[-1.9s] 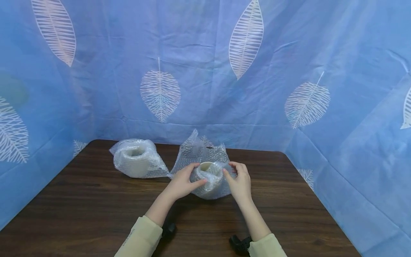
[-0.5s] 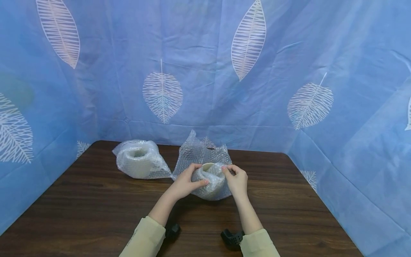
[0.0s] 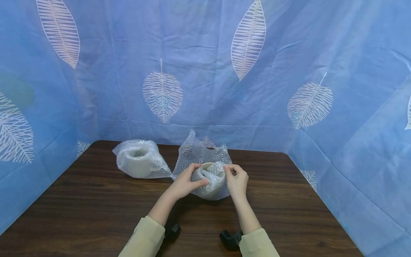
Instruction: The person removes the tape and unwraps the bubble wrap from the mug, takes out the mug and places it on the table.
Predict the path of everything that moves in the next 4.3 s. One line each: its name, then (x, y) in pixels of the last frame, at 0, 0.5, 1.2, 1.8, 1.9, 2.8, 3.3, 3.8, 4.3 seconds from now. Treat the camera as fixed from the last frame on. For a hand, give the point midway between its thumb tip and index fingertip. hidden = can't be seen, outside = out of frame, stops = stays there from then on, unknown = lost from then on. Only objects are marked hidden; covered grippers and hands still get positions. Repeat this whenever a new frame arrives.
right hand: (229, 166) (235, 166) (239, 167) (245, 170) (247, 172) (252, 177) stops

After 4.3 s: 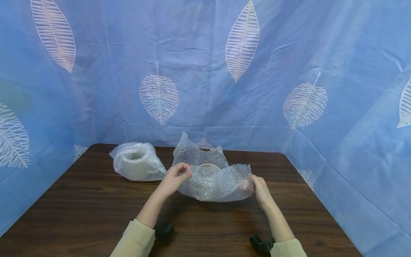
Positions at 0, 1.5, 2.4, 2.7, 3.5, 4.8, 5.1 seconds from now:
clear bubble wrap sheet: (208, 173) (205, 181) (205, 184) (205, 184) (205, 187) stops
left hand: (196, 173) (179, 192) (175, 188) (176, 186) (181, 192) (185, 193) (185, 194)
right hand: (250, 178) (244, 188) (238, 201) (236, 206) (238, 203) (237, 197) (237, 198)

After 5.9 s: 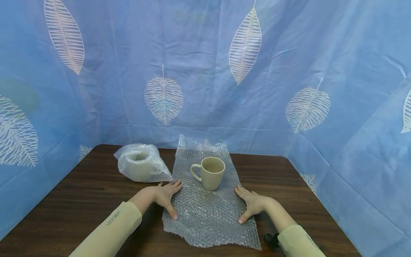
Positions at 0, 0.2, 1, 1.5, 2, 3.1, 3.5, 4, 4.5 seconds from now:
right hand: (241, 204) (241, 205) (241, 205) (241, 206) (242, 207) (237, 185) (232, 174) (228, 170) (223, 169)

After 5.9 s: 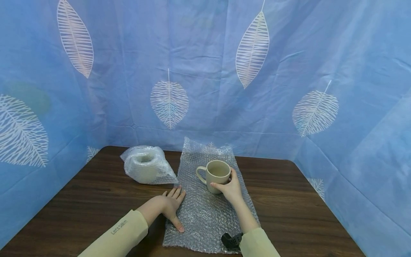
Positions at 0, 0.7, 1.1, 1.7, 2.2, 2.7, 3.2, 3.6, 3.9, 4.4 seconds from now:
beige ceramic mug: (217, 176) (219, 176) (223, 176) (232, 175) (238, 174) (245, 173) (254, 171) (258, 172) (262, 173) (265, 175)
right hand: (224, 174) (226, 174) (231, 174) (239, 174) (245, 172) (253, 171) (262, 169) (266, 170) (270, 172) (273, 173)

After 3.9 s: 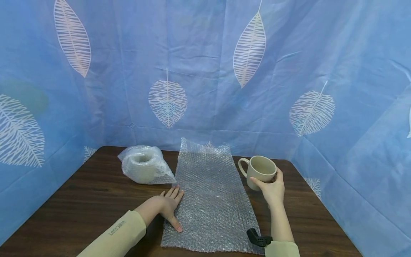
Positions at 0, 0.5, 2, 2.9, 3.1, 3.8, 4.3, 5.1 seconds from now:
beige ceramic mug: (260, 173) (262, 174) (266, 181) stops
right hand: (268, 171) (270, 172) (274, 179) (274, 181) (274, 181) (276, 179) (277, 176) (274, 164)

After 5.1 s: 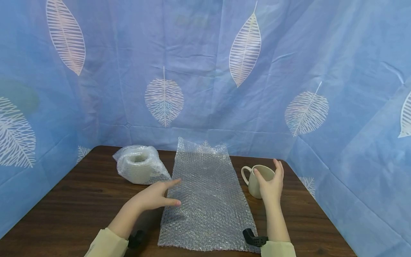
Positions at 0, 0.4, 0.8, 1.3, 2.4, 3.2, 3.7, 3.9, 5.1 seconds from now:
left hand: (186, 191) (174, 182) (157, 175) (141, 167) (124, 149) (125, 152) (130, 155) (132, 156) (133, 158)
right hand: (270, 163) (252, 162) (234, 160) (211, 164) (180, 161) (173, 163) (167, 167) (166, 168) (165, 171)

